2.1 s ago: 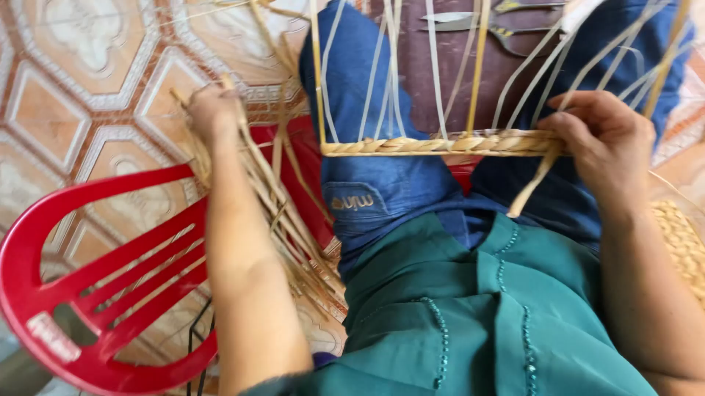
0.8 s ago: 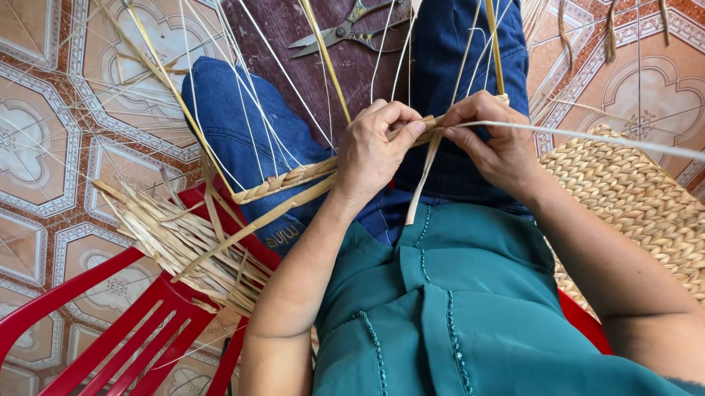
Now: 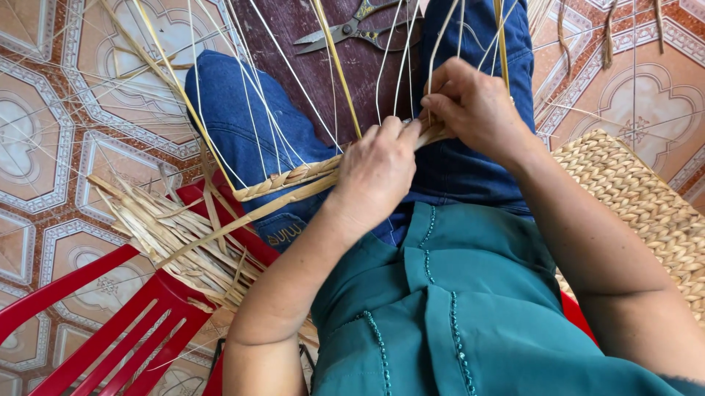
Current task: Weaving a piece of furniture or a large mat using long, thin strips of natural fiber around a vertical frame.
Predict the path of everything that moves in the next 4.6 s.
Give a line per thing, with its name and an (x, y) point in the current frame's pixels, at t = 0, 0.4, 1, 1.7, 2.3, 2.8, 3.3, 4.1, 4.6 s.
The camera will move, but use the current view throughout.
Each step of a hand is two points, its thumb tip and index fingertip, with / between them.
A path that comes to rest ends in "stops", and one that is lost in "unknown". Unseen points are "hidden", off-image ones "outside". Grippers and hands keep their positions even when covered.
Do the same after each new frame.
weaving frame with upright strings and braided edge: (363, 148) (363, 145) (357, 145) (366, 150) (363, 154) (366, 147) (354, 160) (356, 148) (357, 148)
bent tan fiber strip: (292, 198) (261, 209) (369, 199) (404, 192) (368, 223) stops
long pale fiber strip: hidden hidden hidden hidden hidden (86, 190) outside (290, 198) (282, 188)
left hand: (412, 145)/(414, 124) (395, 106)/(378, 96) (409, 98)/(409, 108) (395, 145)/(376, 141) (196, 165)/(191, 183) (128, 221)/(130, 217) (33, 366)/(22, 358) (400, 114)/(405, 99) (418, 124)/(413, 120)
right hand: (427, 91)/(440, 85) (414, 123)/(413, 113) (426, 114)/(426, 105) (412, 126)/(417, 120) (411, 120)/(416, 115) (419, 113)/(420, 107) (439, 109)/(444, 83) (421, 116)/(425, 104) (431, 143)/(446, 139)

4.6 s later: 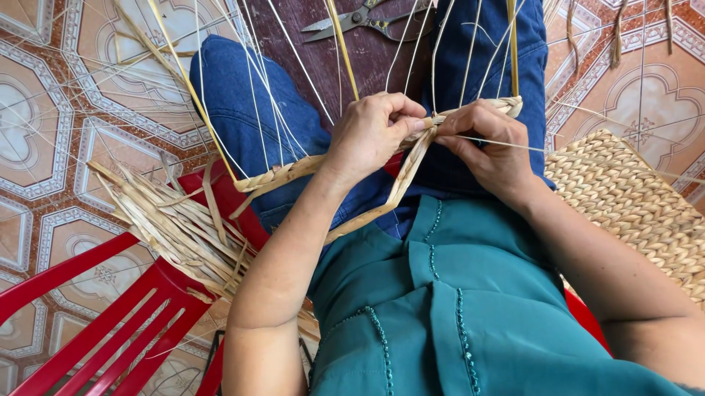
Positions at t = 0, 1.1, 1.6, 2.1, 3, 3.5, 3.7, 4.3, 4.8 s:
bent tan fiber strip: (372, 213) (301, 178) (322, 180) (343, 182) (301, 195) (277, 202) (270, 192) (282, 125) (277, 116)
long pale fiber strip: (286, 179) (289, 223) (199, 164) (343, 47) (225, 104) (237, 171) (233, 173) (221, 154) (236, 178)
left hand: (426, 119)/(421, 115) (408, 125)/(398, 114) (364, 139)/(353, 128) (390, 112)/(393, 128) (366, 139)/(350, 131) (375, 149)/(367, 137) (376, 148)/(366, 136) (377, 128)/(368, 122) (369, 94)/(369, 104)
right hand: (439, 139)/(454, 134) (422, 101)/(429, 99) (398, 128)/(398, 115) (405, 116)/(409, 106) (398, 112)/(400, 106) (416, 91)/(419, 81) (403, 110)/(410, 87) (385, 123)/(391, 116) (392, 120)/(394, 111)

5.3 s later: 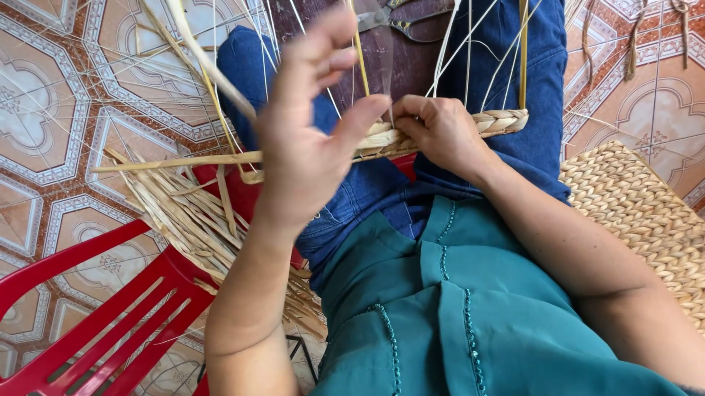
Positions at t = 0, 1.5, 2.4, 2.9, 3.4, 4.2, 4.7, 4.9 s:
weaving frame with upright strings and braided edge: (374, 141) (374, 146) (372, 146) (400, 122) (398, 122) (396, 129) (398, 125) (394, 130)
bent tan fiber strip: (229, 90) hidden (344, 203) (360, 206) (369, 155) (387, 54) (260, 175) (344, 150)
long pale fiber strip: (231, 158) (365, 52) (319, 98) (257, 189) (261, 185) (257, 222) (252, 252) (248, 252)
left hand: (376, 111)/(356, 51) (366, 120)/(362, 97) (326, 152)/(326, 149) (249, 192)/(256, 192) (384, 158)/(372, 117) (372, 88)/(370, 91) (349, 141)/(330, 126) (341, 158)/(327, 156)
right hand: (399, 121)/(397, 118) (391, 115)/(399, 97) (374, 124)/(375, 117) (395, 104)/(405, 99) (413, 82)/(409, 66) (395, 106)/(392, 97) (378, 124)/(377, 116) (377, 120)/(383, 119)

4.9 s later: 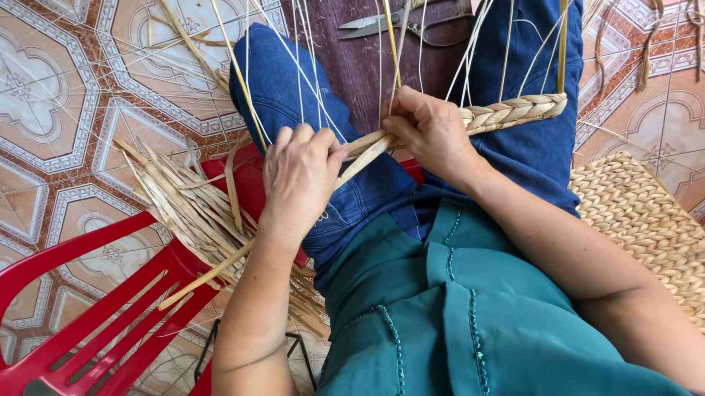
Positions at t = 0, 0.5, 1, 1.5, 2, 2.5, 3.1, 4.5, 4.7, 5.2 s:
bent tan fiber strip: (352, 147) (349, 161) (345, 174) (342, 185) (313, 171) (337, 174) (359, 177) (289, 74) (355, 63) (237, 143)
long pale fiber strip: (253, 246) (220, 204) (302, 84) (358, 57) (330, 60) (270, 82) (215, 264) (232, 164) (233, 146) (221, 194)
left hand: (349, 156)/(335, 153) (353, 145)/(354, 141) (365, 132)/(356, 130) (368, 108)/(378, 117) (361, 145)/(365, 141) (355, 145)/(356, 144) (333, 173)/(327, 173) (340, 126)/(337, 129) (345, 115)/(341, 121) (324, 145)/(310, 132)
right hand: (387, 119)/(392, 118) (371, 144)/(367, 122) (375, 134)/(374, 124) (388, 123)/(389, 118) (375, 116)/(372, 111) (372, 129)/(374, 125) (370, 125)/(372, 123) (355, 131)/(357, 124) (361, 122)/(362, 116) (339, 143)/(337, 129)

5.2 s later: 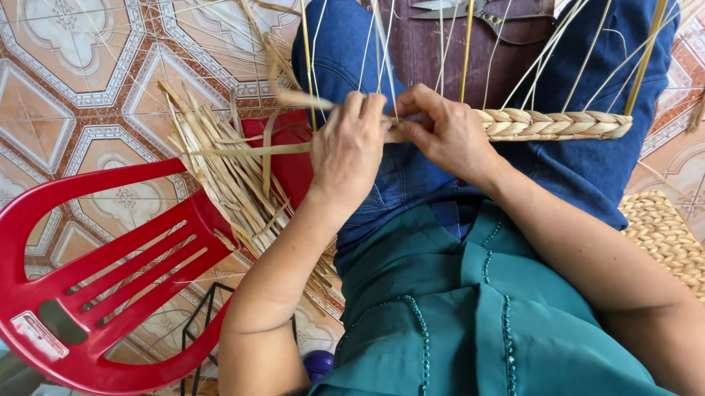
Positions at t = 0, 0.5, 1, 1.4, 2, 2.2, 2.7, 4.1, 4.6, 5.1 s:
weaving frame with upright strings and braided edge: (460, 123) (465, 123) (465, 121) (461, 123) (466, 122) (464, 122) (462, 124) (464, 128) (474, 123) (512, 109)
bent tan fiber strip: (303, 101) (300, 133) (300, 128) (328, 99) (378, 47) (348, 82) (280, 160) (258, 76) (349, 128) (374, 119)
long pale fiber strip: (275, 150) (298, 168) (270, 169) (316, 50) (293, 146) (301, 73) (270, 140) (263, 186) (340, 156) (361, 152)
left hand: (389, 121)/(379, 104) (389, 139)/(385, 126) (378, 126)/(379, 120) (374, 116)/(361, 109) (400, 109)/(398, 106) (374, 120)/(366, 88) (362, 146)/(362, 121) (354, 124)/(344, 95) (326, 128)/(320, 122) (348, 126)/(347, 123)
right hand: (402, 122)/(404, 108) (406, 108)/(416, 106) (402, 118)/(401, 101) (394, 114)/(399, 105) (398, 106)/(400, 96) (390, 117)/(391, 109) (391, 107)/(397, 94) (378, 117)/(373, 114) (385, 116)/(389, 108) (420, 102)/(423, 86)

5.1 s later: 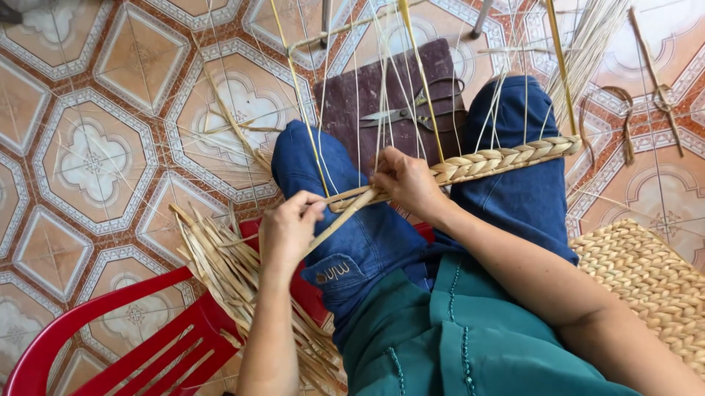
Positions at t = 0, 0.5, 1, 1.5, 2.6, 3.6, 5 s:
weaving frame with upright strings and braided edge: (444, 171) (441, 173) (436, 179) (439, 179) (438, 176) (434, 177) (428, 178)
bent tan fiber strip: (342, 196) (281, 217) (242, 222) (289, 160) (266, 230) (320, 173) (322, 245)
long pale fiber strip: (336, 223) (273, 255) (337, 190) hidden (338, 215) (251, 242) (370, 300)
left hand: (322, 204)/(321, 203) (352, 213)/(352, 186) (338, 192)/(326, 183) (347, 184)/(341, 183) (342, 217)/(329, 196) (332, 195)/(318, 168) (319, 191)/(320, 191)
right hand: (374, 177)/(374, 165) (377, 169)/(376, 151) (352, 190)/(355, 184) (360, 181)/(363, 175) (351, 185)/(351, 179) (367, 171)/(361, 169) (375, 251)/(357, 241)

